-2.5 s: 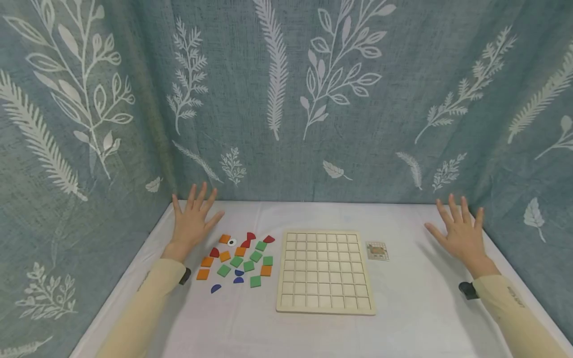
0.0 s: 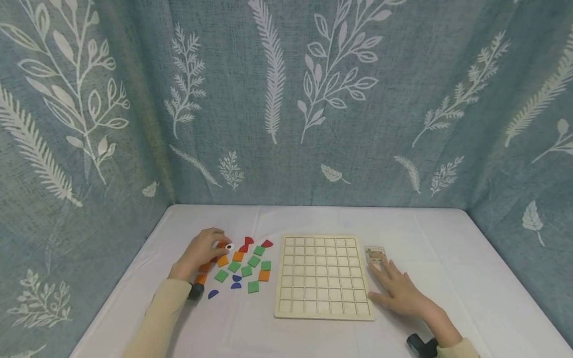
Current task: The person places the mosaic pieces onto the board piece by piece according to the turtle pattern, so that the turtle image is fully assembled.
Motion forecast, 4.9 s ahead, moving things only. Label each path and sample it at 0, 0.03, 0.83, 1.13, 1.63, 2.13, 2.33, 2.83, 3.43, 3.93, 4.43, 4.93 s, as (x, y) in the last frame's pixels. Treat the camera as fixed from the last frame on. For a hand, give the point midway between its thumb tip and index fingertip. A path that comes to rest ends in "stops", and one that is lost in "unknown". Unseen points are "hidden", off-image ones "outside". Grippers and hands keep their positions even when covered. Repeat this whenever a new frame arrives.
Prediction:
white round eye piece: (229, 247) (229, 247) (239, 243) (248, 244) (262, 248) (272, 248) (276, 249) (285, 247) stops
left hand: (220, 245) (220, 245) (230, 242) (238, 243) (252, 248) (263, 247) (267, 247) (275, 247) (278, 247) (278, 247) (276, 246) (266, 245)

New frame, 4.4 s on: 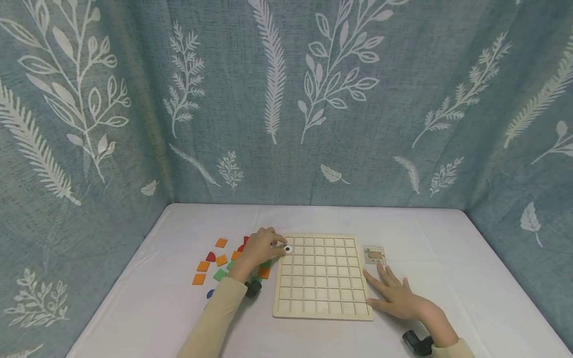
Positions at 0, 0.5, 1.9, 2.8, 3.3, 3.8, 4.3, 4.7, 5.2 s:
red quarter-circle piece: (210, 257) (210, 257) hidden (211, 257) (211, 255) (216, 251) (234, 247) (251, 245) (265, 245)
left hand: (276, 246) (265, 245) (213, 248) (201, 253) (201, 252) (205, 248) (223, 245) (240, 244) (253, 243)

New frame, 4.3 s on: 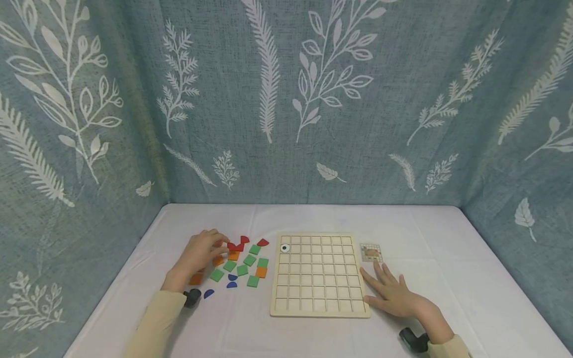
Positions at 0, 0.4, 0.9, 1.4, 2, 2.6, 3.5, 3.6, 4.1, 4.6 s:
red quarter-circle piece: (231, 247) (247, 245) (262, 245) (279, 245) (291, 248) (294, 249) stops
left hand: (220, 245) (237, 244) (249, 243) (266, 244) (279, 245) (282, 245) (283, 246) (283, 247) (276, 248) (262, 247)

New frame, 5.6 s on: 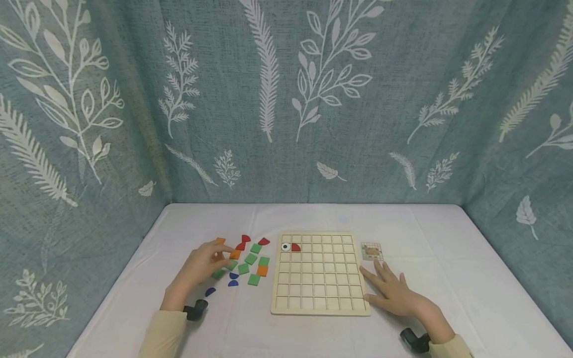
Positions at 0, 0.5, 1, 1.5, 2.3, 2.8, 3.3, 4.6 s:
green square tile: (218, 274) (218, 274) (218, 274) (219, 273) (237, 267) (253, 263) (268, 261) (285, 256)
left hand: (224, 255) (211, 267) (208, 271) (208, 270) (225, 265) (241, 261) (255, 259) (272, 253)

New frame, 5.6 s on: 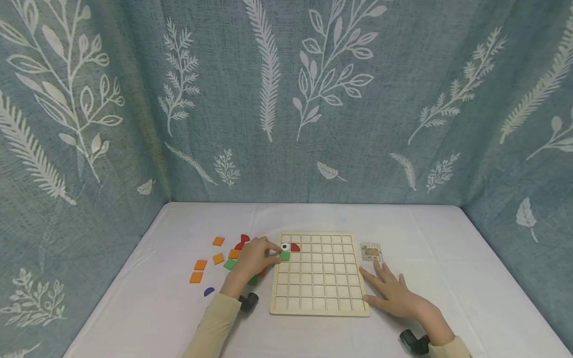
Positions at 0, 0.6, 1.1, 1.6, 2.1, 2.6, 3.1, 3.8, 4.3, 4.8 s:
green square tile: (230, 265) (230, 265) (230, 265) (230, 265) (229, 265) (226, 266) (229, 263) (247, 258) (264, 255) (277, 257)
left hand: (270, 253) (253, 253) (234, 257) (221, 260) (219, 261) (217, 264) (219, 262) (236, 257) (253, 254) (265, 256)

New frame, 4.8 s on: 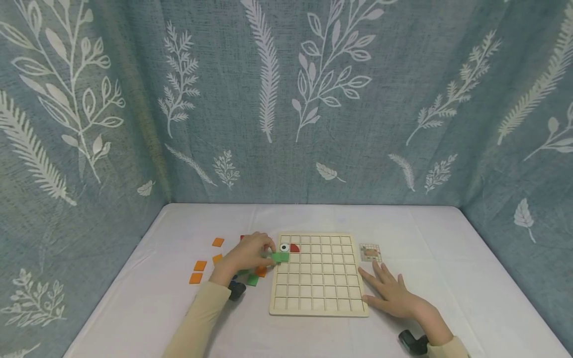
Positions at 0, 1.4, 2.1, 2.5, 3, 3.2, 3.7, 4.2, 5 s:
green square tile: (277, 258) (293, 257) stops
green square tile: (242, 269) (242, 269) (242, 269) (242, 269) (242, 269) (242, 269) (242, 269) (243, 268) (259, 265)
left hand: (265, 257) (282, 256) (284, 256) (274, 251) (255, 254) (246, 257) (233, 269) (229, 268) (247, 265)

